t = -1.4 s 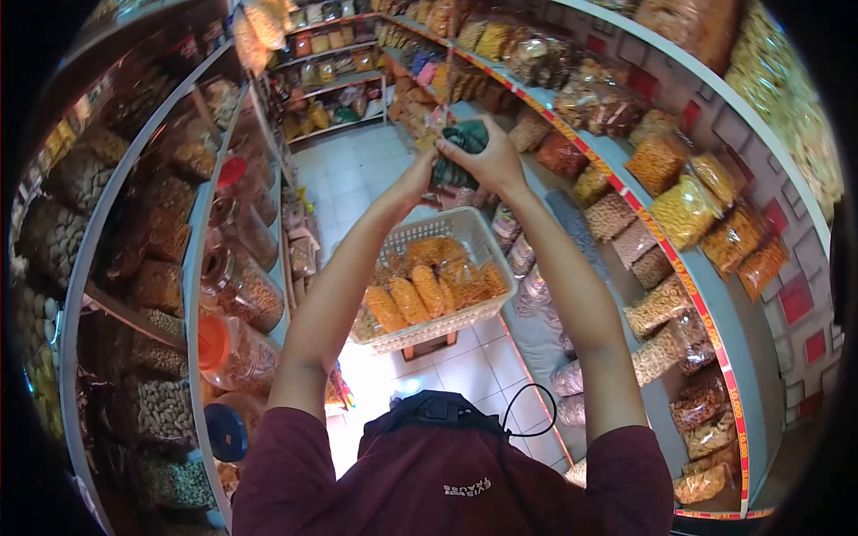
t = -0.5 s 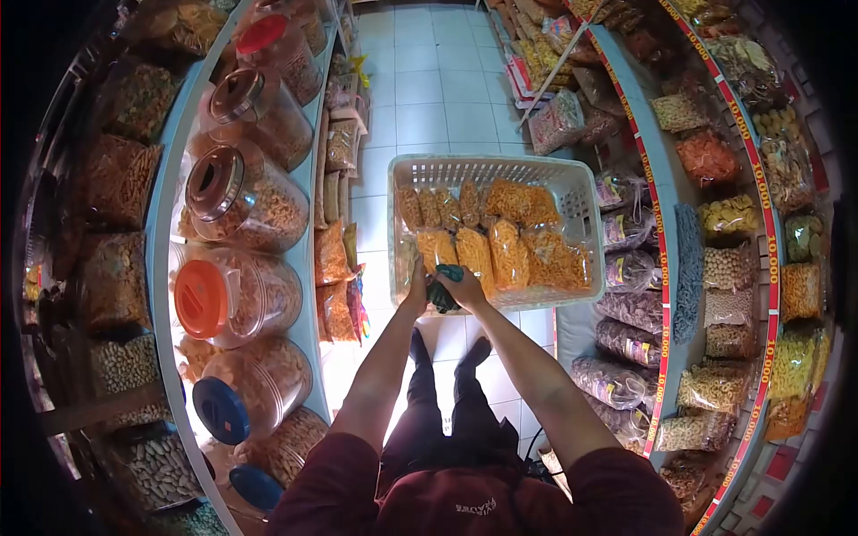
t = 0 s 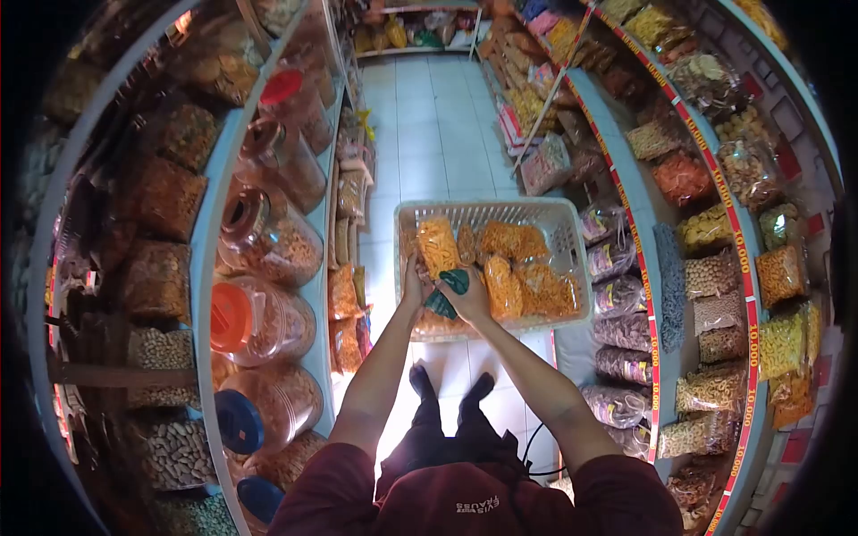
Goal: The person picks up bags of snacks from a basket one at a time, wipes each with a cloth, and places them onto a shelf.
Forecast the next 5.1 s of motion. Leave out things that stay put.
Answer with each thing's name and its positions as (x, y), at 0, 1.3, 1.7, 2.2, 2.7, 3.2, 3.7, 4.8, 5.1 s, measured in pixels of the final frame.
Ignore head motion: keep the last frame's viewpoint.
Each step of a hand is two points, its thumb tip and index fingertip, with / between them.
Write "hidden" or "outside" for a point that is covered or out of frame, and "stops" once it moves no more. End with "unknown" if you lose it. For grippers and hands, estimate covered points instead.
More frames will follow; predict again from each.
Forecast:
green cloth: (448, 291) (688, 209) (646, 359) (779, 464) hidden (785, 449) (780, 445) hidden hidden
bag of orange stick snacks: (438, 249) (598, 274) (728, 381) (774, 434) hidden (799, 430) (798, 415) (791, 415) (791, 415)
left hand: (415, 249)/(430, 254) (569, 184)/(624, 188) unknown
right hand: (437, 283)/(457, 268) (639, 222)/(731, 159) (606, 377)/(621, 363) unknown

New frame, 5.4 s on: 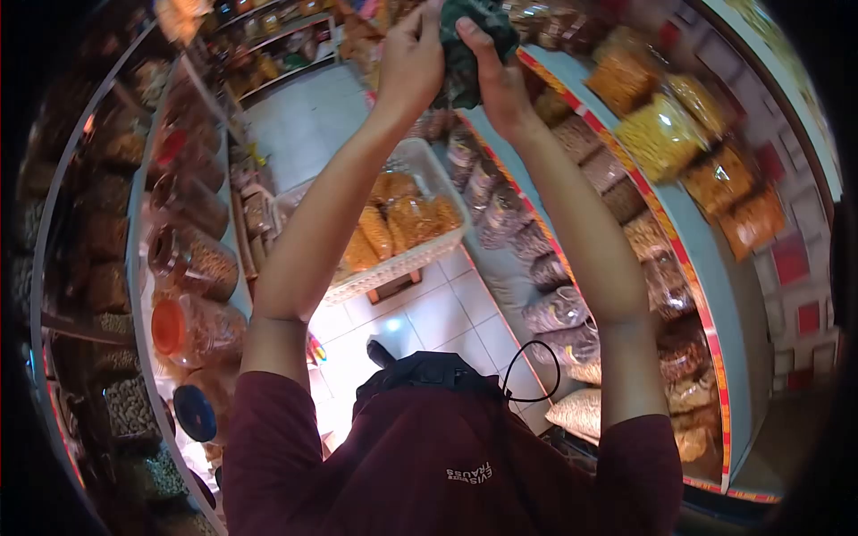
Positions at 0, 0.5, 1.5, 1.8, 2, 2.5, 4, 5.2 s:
green cloth: (472, 47) (336, 183) (336, 231) (274, 168) (233, 135) (163, 126) (246, 178) (781, 292)
bag of orange stick snacks: (357, 249) (357, 249) (319, 204) (258, 133) (221, 98) (191, 59) (280, 72) (762, 243)
left hand: (435, 16)/(437, 7) (311, 197)/(315, 201) (310, 218)/(316, 220) (248, 152)/(274, 140) (200, 118)/(231, 93) (171, 120)/(199, 81) (236, 79)/(282, 52) (767, 208)/(763, 219)
right hand: (464, 24)/(450, 21) (323, 179)/(335, 180) (330, 226)/(336, 216) (265, 171)/(274, 153) (224, 150)/(230, 118) (186, 145)/(146, 121) (256, 194)/(228, 185) (785, 286)/(787, 284)

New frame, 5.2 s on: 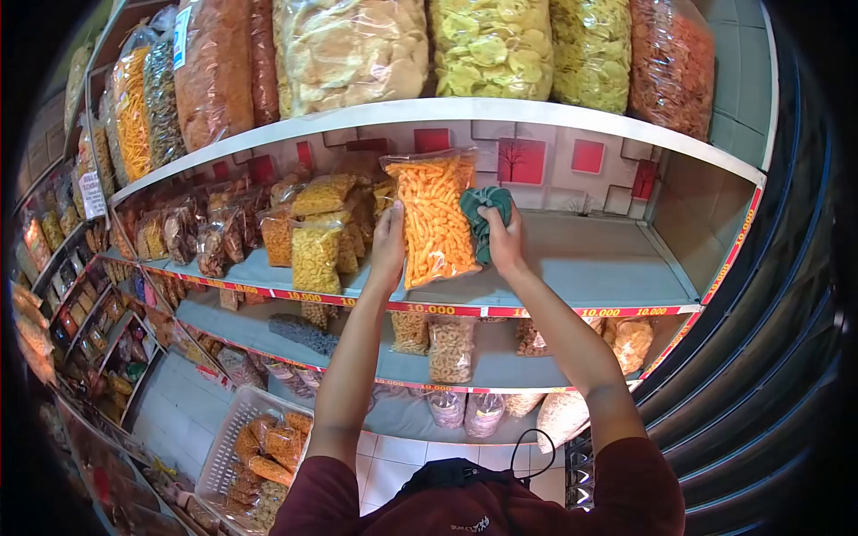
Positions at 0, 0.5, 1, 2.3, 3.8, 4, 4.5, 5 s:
green cloth: (484, 217) (494, 201) (486, 201) (347, 250) (266, 477) (238, 471) (131, 379) (136, 479)
bag of orange stick snacks: (434, 218) (456, 206) stops
bag of orange stick snacks: (269, 470) (269, 470) (269, 470) (269, 470) (244, 475) (219, 467) (134, 438) (103, 424)
left hand: (394, 204)/(414, 207) (424, 192)/(435, 193) (445, 204)/(439, 190) (357, 259)/(335, 226) (251, 480)/(261, 478) (235, 478)/(245, 474) (137, 461)/(144, 436) (108, 450)/(109, 425)
right hand: (481, 209)/(482, 204) (491, 192)/(494, 185) (479, 202)/(489, 193) (343, 260)/(346, 224) (261, 474)/(263, 475) (234, 470)/(233, 466) (128, 385)/(129, 367) (154, 494)/(122, 478)

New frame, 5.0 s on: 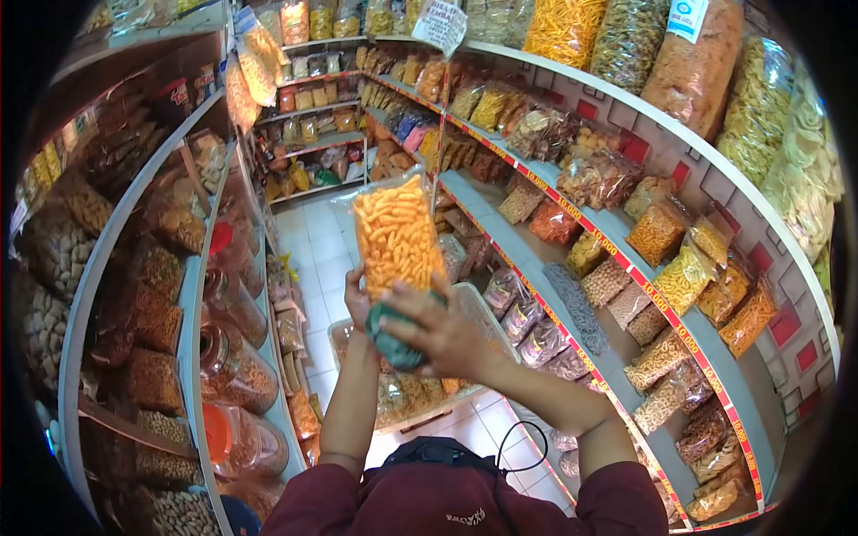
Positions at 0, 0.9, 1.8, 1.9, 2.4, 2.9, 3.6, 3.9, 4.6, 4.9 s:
green cloth: (399, 335) (497, 262) (708, 343) (712, 361) (759, 355) (751, 354) (750, 356) (758, 361) (514, 352) (477, 384)
bag of orange stick snacks: (398, 241) (465, 320) (678, 306) (700, 305) (750, 318) (749, 319) (753, 319) (755, 325) (748, 333) (748, 333)
left hand: (358, 265)/(396, 244) (437, 290)/(464, 287) (684, 282)/(701, 290) (708, 286)/(724, 298) (751, 301)/(746, 305) (751, 329)/(746, 310) (749, 335)/(743, 316) (750, 342)/(749, 310) (506, 345)/(504, 345) (467, 377)/(469, 389)
right hand: (400, 362)/(383, 325) (478, 290)/(496, 242) (699, 338)/(717, 328) (704, 359)/(726, 347) (752, 354)/(769, 349) (746, 355)/(760, 351) (748, 353)/(757, 350) (751, 353)/(767, 351) (506, 352)/(513, 336) (468, 389)/(469, 377)

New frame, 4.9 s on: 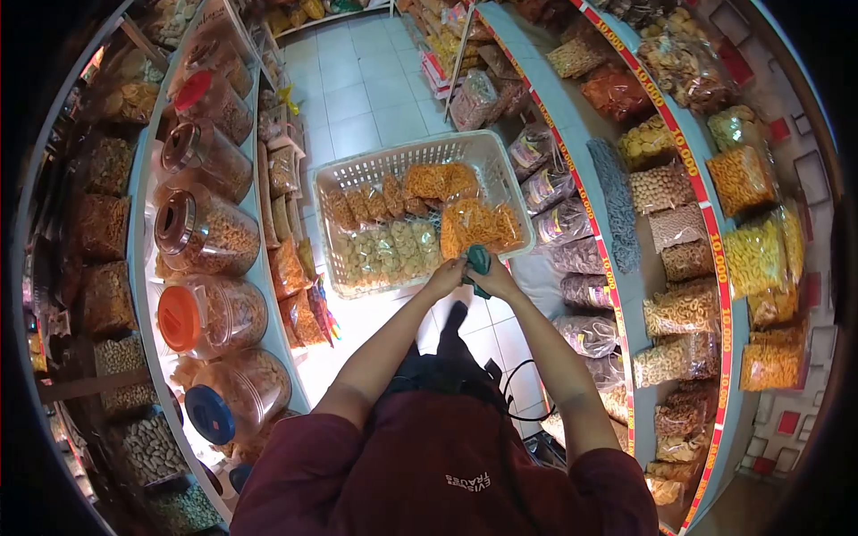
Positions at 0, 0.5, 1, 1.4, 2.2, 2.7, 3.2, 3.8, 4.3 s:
green cloth: (477, 265) (483, 228) (482, 229) (471, 227) (512, 99) (369, 210) (393, 265) (580, 324) (723, 439)
small bag of orange curly snacks: (466, 225) (461, 223) (464, 221) (466, 213) (439, 165) (376, 115) (446, 142) (627, 242) (717, 385)
left hand: (466, 256)/(468, 269) (454, 229)/(453, 235) (461, 221)/(464, 229) (449, 209)/(471, 215) (405, 158)/(430, 148) (282, 148)/(363, 133) (363, 160)/(457, 166) (592, 223)/(641, 261) (736, 378)/(739, 371)
right hand: (465, 270)/(470, 254) (477, 228)/(486, 219) (479, 228)/(487, 220) (465, 229)/(472, 216) (499, 96)/(514, 76) (371, 247)/(355, 218) (371, 305)/(369, 268) (532, 351)/(572, 335) (711, 436)/(735, 438)

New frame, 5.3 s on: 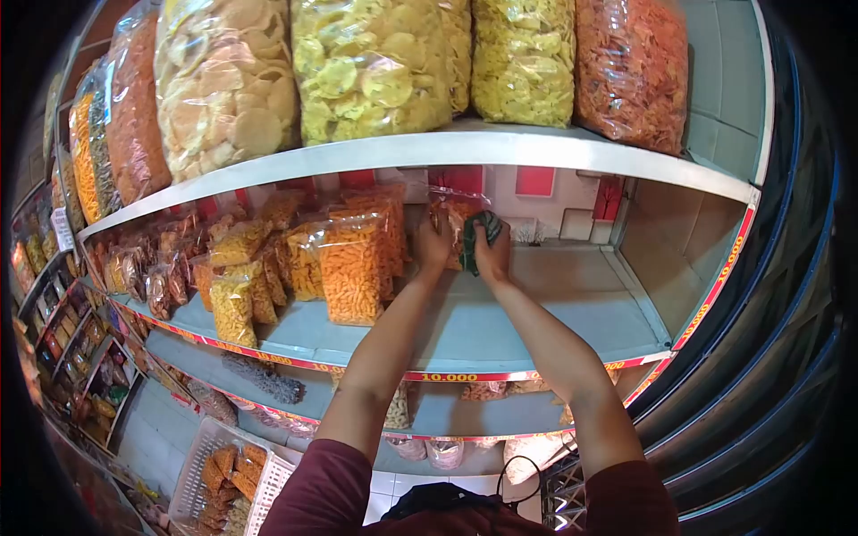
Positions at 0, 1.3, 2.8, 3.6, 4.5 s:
green cloth: (479, 237) (456, 274) (215, 488) (206, 455) (172, 448)
small bag of orange curly snacks: (213, 473) (213, 473) (213, 473) (209, 476) (150, 461)
left hand: (444, 207)/(438, 205) (443, 242)/(424, 211) (200, 481)/(220, 483) (205, 481)/(223, 486) (148, 464)/(146, 464)
right hand: (477, 221)/(492, 216) (447, 267)/(461, 249) (223, 500)/(209, 479) (197, 451)/(206, 455) (166, 441)/(169, 445)

